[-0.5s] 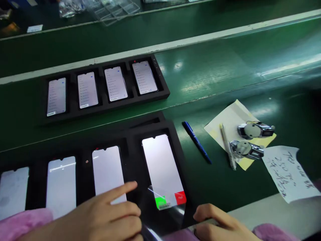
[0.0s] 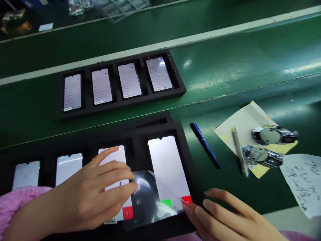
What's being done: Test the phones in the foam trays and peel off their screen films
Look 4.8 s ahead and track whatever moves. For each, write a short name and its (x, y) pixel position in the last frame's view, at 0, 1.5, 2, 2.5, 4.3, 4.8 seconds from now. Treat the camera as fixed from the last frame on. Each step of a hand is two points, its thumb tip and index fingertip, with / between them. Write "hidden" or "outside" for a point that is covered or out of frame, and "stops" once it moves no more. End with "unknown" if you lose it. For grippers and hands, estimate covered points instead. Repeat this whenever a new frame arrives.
clear screen film with label: (153, 199) (168, 171) stops
clear screen film with label: (115, 182) outside (80, 223) hidden (116, 171) (116, 171)
clear screen film with label: hidden (54, 194) (54, 194) (54, 194) (45, 234) (60, 205)
left hand: (120, 186)/(133, 186) outside (22, 212)/(37, 222) (41, 180)/(54, 171) outside (5, 191)/(9, 197)

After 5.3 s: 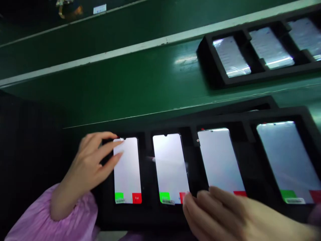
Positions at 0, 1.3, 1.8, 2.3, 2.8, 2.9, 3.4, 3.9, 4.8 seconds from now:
clear screen film with label: (168, 173) (169, 118) (173, 158) stops
clear screen film with label: (127, 171) (127, 171) (127, 171) (100, 189) (125, 169) (124, 168) (120, 171) (132, 118) (118, 128)
left hand: (117, 149)/(123, 141) (108, 184)/(111, 178) outside (71, 178)/(77, 179) (95, 149)/(98, 142) (97, 150)/(100, 143) (91, 150)/(93, 145) (98, 147)/(99, 138) (115, 185)/(133, 182)
right hand: (196, 221)/(187, 210) (199, 135)/(209, 139) unknown

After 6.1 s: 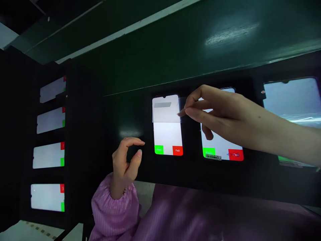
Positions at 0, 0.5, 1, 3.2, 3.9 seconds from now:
clear screen film with label: (167, 110) (164, 127) hidden hidden hidden
left hand: (139, 148)/(142, 143) (148, 169)/(156, 155) (171, 163)/(178, 146) (164, 167)/(166, 153) (209, 120)/(199, 108)
right hand: (183, 110)/(187, 110) (269, 186)/(249, 166) outside outside (311, 123)/outside

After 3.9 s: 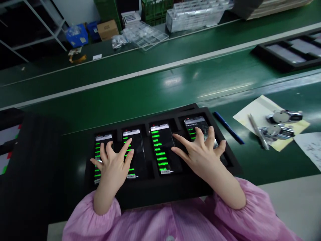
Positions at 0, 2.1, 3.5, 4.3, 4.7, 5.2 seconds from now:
left hand: (129, 149)/(128, 140) (99, 179)/(96, 167) (101, 184)/(100, 171) (102, 173)/(93, 161) (133, 168)/(128, 154) (133, 178)/(128, 162)
right hand: (172, 145)/(174, 134) (222, 161)/(213, 154) (216, 150)/(207, 140) (174, 167)/(165, 153) stops

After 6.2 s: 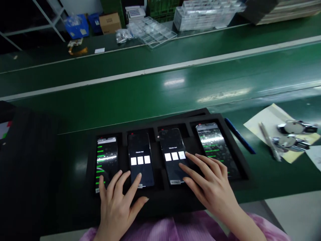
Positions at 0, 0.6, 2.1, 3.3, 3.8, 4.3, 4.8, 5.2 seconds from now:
left hand: (140, 190)/(139, 176) (142, 191)/(140, 175) (128, 184)/(123, 169) (135, 188)/(124, 164) (120, 200)/(110, 173) (102, 194)/(98, 177) (101, 165)/(97, 150) (141, 138)/(135, 138)
right hand: (186, 173)/(180, 165) (248, 167)/(240, 148) (250, 183)/(231, 169) (192, 173)/(185, 159) unknown

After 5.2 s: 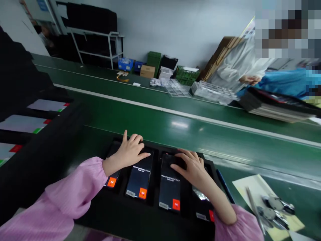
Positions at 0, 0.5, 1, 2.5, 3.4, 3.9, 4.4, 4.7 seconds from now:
black smartphone: (113, 171) (113, 171) (111, 167) (113, 159) (118, 161) stops
black smartphone: (204, 197) (204, 197) (203, 195) hidden (203, 190) stops
left hand: (150, 153)/(144, 151) (146, 161)/(144, 150) (133, 144)/(131, 143) (124, 146)/(122, 138) (122, 196)/(131, 183) (124, 201)/(129, 185) (99, 195)/(104, 181) (94, 192)/(99, 181)
right hand: (171, 163)/(174, 158) (173, 167)/(173, 158) (186, 161)/(183, 158) unknown

